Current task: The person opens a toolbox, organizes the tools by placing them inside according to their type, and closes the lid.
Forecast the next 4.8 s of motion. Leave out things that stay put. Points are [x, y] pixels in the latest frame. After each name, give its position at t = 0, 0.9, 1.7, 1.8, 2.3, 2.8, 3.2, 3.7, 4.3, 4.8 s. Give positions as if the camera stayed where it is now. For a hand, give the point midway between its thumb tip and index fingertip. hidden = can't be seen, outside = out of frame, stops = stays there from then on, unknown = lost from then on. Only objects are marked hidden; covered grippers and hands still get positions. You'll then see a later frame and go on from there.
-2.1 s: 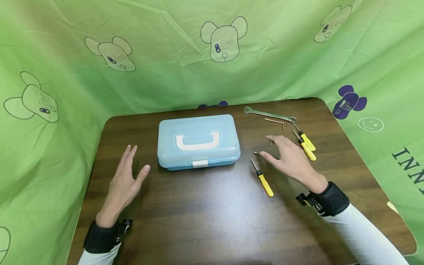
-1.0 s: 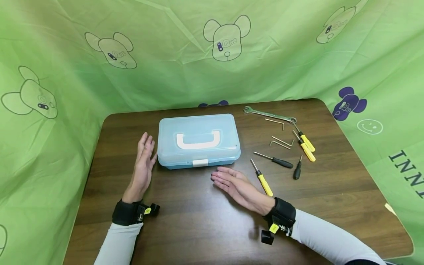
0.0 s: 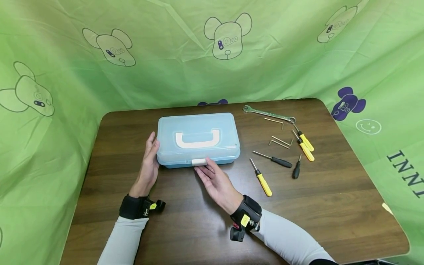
right hand: [210, 160] [208, 158] [207, 160] [208, 161] [207, 162] [208, 164] [209, 170] [210, 173] [236, 172] [236, 143]

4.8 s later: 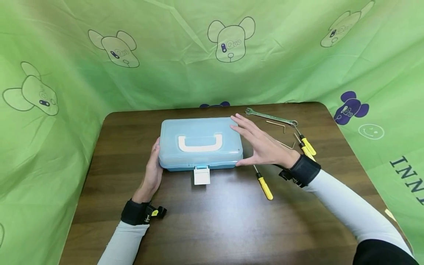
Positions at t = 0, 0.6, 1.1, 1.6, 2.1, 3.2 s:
right hand: [238, 146] [233, 149] [232, 148] [233, 136] [232, 118] [235, 82]

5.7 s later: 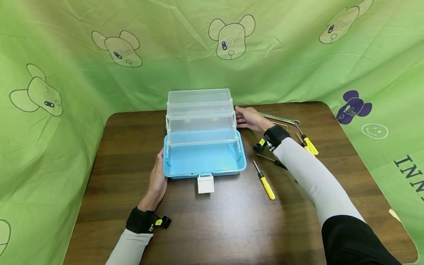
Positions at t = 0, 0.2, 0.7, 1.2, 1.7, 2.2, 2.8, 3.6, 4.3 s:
yellow-handled screwdriver: [264, 183] [264, 183] [264, 183] [264, 183] [264, 183] [264, 180] [263, 182] [264, 178] [278, 146]
right hand: [238, 110] [241, 112] [256, 120] [263, 141] [269, 172] [265, 185] [268, 188] [274, 185] [286, 150]

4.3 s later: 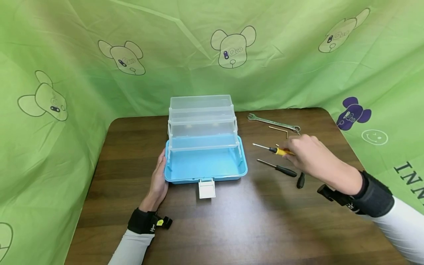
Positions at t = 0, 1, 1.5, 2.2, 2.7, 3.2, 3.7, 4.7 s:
yellow-handled screwdriver: [279, 152] [240, 134] [223, 134] [215, 140] stops
right hand: [287, 156] [247, 136] [230, 136] [223, 141] [222, 142] [221, 139] [229, 132] [274, 140]

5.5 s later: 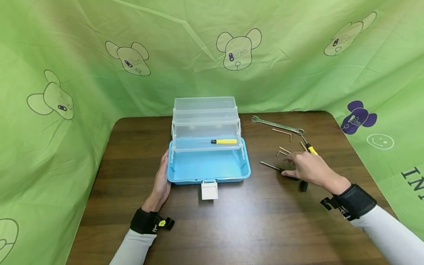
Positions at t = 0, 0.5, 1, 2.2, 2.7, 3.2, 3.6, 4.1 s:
long black-handled screwdriver: [280, 170] [281, 170] [282, 170] [285, 164] [286, 140] [279, 120] [268, 113] [247, 108]
right hand: [289, 168] [290, 175] [289, 175] [295, 166] [296, 145] [289, 123] [279, 115] [258, 109]

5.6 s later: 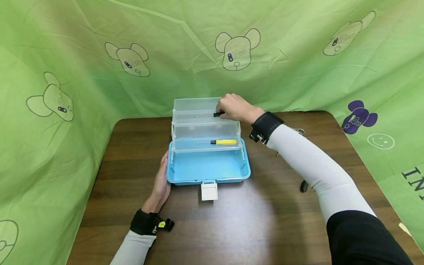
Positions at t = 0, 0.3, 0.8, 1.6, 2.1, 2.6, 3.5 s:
right hand: [224, 116] [223, 117] [219, 117] [234, 110] [261, 123] [282, 136] [289, 154]

